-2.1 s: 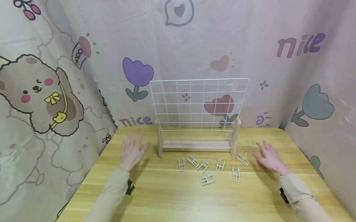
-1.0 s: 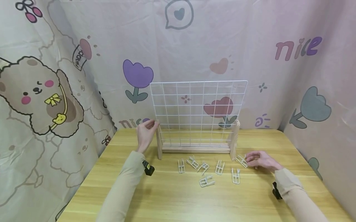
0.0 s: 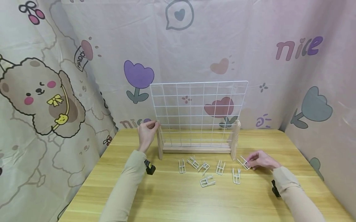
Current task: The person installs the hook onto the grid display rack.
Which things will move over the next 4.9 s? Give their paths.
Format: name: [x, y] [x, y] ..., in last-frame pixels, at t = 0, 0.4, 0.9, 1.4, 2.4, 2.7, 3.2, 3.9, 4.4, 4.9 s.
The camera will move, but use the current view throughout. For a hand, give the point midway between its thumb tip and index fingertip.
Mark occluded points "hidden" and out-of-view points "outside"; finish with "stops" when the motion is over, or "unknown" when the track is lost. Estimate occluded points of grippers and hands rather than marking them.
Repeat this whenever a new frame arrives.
white wire hook: [244, 163] [245, 162] [246, 154] [243, 143] [235, 115] [232, 108] [229, 102] stops
right hand: [245, 166] [246, 165] [247, 158] [243, 146] [235, 117] [231, 111] [228, 104] [226, 101] [226, 103] [226, 104]

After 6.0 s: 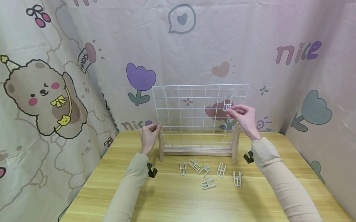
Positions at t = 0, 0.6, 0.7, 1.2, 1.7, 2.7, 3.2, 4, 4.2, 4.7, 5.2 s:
white wire hook: [238, 179] [238, 179] [238, 179] [238, 179] [238, 179] [237, 179] [238, 175] [240, 172] [240, 171] stops
right hand: [226, 110] [227, 115] [227, 117] [229, 129] [231, 145] [235, 175] [236, 174] stops

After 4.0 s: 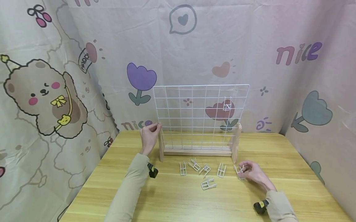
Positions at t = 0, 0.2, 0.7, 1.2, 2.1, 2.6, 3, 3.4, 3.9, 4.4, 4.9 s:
white wire hook: [240, 173] [240, 172] [237, 171] [237, 170] [237, 171] [237, 171] [237, 169] [236, 167] [235, 163] [232, 157] [229, 150]
right hand: [237, 174] [238, 175] [238, 175] [238, 176] [237, 177] [237, 177] [237, 175] [235, 173] [234, 168] [231, 163] [227, 156]

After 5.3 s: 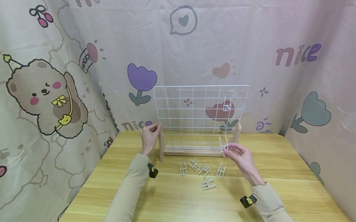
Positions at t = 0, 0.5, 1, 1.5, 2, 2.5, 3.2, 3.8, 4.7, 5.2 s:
white wire hook: [224, 146] [216, 137] [213, 127] [209, 120] [207, 112] [204, 107] [203, 103] [202, 103] [201, 105] [201, 106]
right hand: [222, 150] [215, 142] [211, 132] [208, 124] [206, 117] [202, 111] [200, 107] [200, 107] [199, 110] [199, 111]

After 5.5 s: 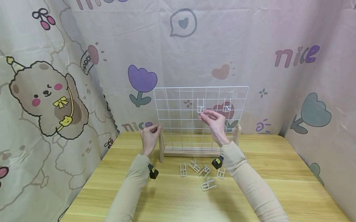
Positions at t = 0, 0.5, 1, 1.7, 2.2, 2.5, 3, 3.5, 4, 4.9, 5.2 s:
right hand: [199, 113] [200, 117] [201, 128] [210, 145] [216, 157] [218, 161] [218, 166] [218, 166] [220, 165] [222, 174] [222, 174]

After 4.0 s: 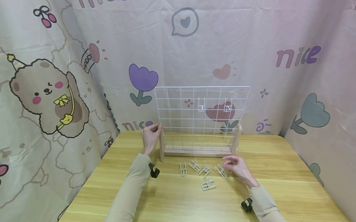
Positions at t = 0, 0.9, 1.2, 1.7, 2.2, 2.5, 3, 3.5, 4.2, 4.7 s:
white wire hook: [221, 171] [221, 171] [221, 171] [221, 171] [221, 171] [221, 171] [221, 171] [221, 171] [220, 168] [217, 164]
right hand: [221, 165] [222, 173] [223, 174] [223, 174] [223, 175] [223, 175] [224, 176] [224, 176] [222, 174] [219, 170]

